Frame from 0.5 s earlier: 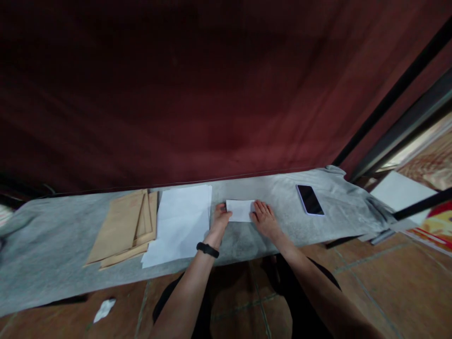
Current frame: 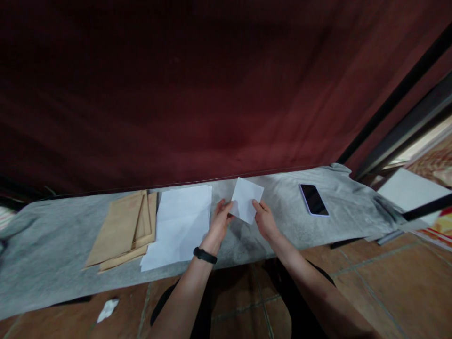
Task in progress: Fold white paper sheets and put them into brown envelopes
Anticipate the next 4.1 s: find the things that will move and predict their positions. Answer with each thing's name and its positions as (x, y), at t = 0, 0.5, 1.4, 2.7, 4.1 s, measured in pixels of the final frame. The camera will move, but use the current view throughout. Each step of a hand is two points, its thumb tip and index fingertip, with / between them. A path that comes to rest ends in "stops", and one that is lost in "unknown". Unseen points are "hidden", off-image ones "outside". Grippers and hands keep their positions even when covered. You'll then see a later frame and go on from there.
folded white paper sheet: (246, 200) (243, 211) stops
left hand: (231, 203)/(227, 200) (230, 211)/(224, 192) (242, 220)/(240, 207) (248, 234)/(243, 217) (245, 233)/(240, 217)
right hand: (252, 202)/(245, 200) (255, 210)/(257, 208) (242, 218)/(241, 206) (247, 223)/(244, 210) (245, 221)/(242, 210)

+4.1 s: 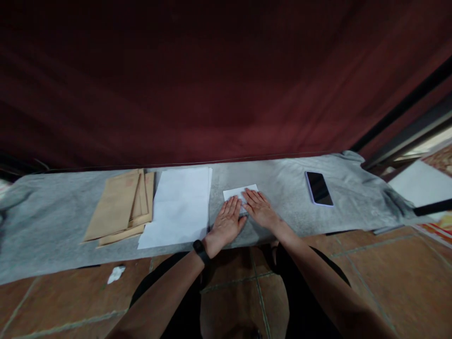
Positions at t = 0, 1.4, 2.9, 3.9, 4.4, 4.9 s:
folded white paper sheet: (242, 199) (245, 199) (248, 203) (245, 209) stops
brown envelope: (114, 204) (114, 204) (114, 204) (114, 204) (106, 210) (152, 200)
right hand: (245, 206)/(242, 195) (258, 193)/(257, 195) (258, 206)/(256, 194) (247, 210)/(246, 197) (247, 209)/(245, 197) (242, 200)/(239, 192)

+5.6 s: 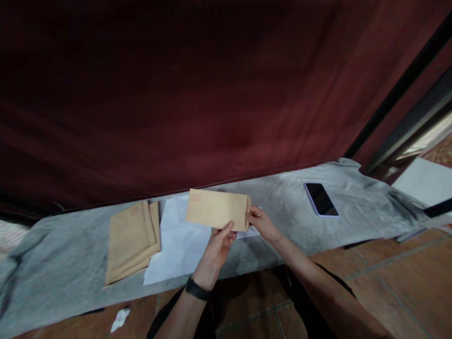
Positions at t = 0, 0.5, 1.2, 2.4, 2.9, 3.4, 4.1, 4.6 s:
folded white paper sheet: (249, 232) (249, 232) (249, 232) (249, 232) (249, 232) (249, 232) (246, 223) (247, 222)
brown envelope: (218, 210) (225, 216) (226, 221) (231, 223) (226, 216) (221, 220) (212, 224) (212, 226)
left hand: (234, 224)/(231, 222) (238, 234)/(231, 206) (229, 234)/(231, 207) (232, 239)/(238, 212) (225, 232)/(231, 207) (219, 230)/(227, 208) (213, 241)/(211, 209) (212, 245)/(210, 213)
right hand: (242, 215)/(240, 214) (248, 216)/(245, 213) (251, 213)/(251, 211) (251, 218)/(250, 220) (257, 210)/(255, 209) (250, 229)/(249, 220) (258, 221)/(266, 215) (260, 220)/(260, 211)

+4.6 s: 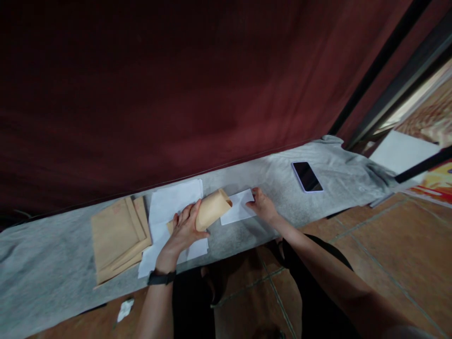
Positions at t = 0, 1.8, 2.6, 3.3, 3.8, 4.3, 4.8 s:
brown envelope: (203, 214) (186, 215) (187, 219) stops
left hand: (205, 232)/(199, 202) (200, 228)/(191, 202) (250, 229)/(240, 209) (246, 228)/(232, 210) (244, 214)/(240, 198) (240, 209)/(231, 197) (238, 210)/(231, 198)

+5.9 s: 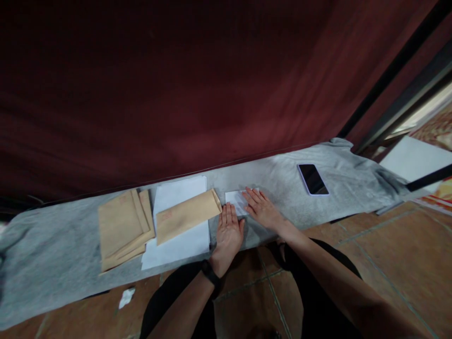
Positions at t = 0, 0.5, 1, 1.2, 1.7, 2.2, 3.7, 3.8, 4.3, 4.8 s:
brown envelope: (188, 216) (188, 216) (188, 216) (188, 215) (190, 214) (194, 210) (194, 208) (193, 207) (200, 207) (208, 206)
left hand: (242, 221)/(234, 206) (244, 211)/(239, 198) (245, 210)/(238, 194) (226, 216)/(214, 190) (209, 222)/(200, 194) (211, 219)/(202, 189) (215, 216)/(205, 187) (216, 215)/(205, 186) unknown
right hand: (247, 208)/(244, 194) (247, 210)/(241, 199) (260, 199)/(262, 189) (259, 198)/(264, 194) (258, 201)/(263, 196) (254, 199)/(255, 192) (254, 191)/(258, 195) (254, 192)/(257, 195) (252, 196)/(250, 196) (243, 199)/(242, 200)

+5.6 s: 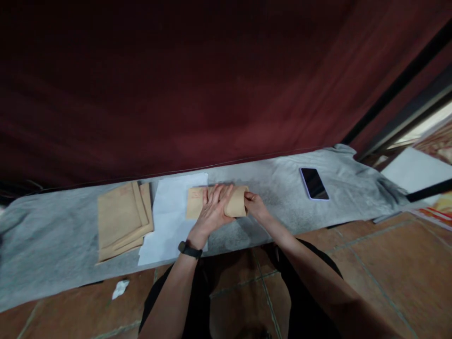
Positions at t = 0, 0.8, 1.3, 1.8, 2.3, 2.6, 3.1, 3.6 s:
brown envelope: (218, 202) (224, 188) (221, 187) (220, 187) (237, 183) stops
left hand: (234, 217)/(232, 187) (223, 196)/(222, 193) (221, 195)/(220, 193) (219, 195)/(216, 193) (235, 200)/(225, 189) (233, 205)/(226, 190) (232, 211)/(232, 198) (233, 206)/(235, 199)
right hand: (241, 199)/(242, 204) (245, 194)/(244, 199) (244, 193)/(245, 200) (252, 187)/(252, 187) (251, 194)/(252, 195) (251, 205)/(251, 197) (249, 208)/(242, 201) (249, 207)/(243, 201)

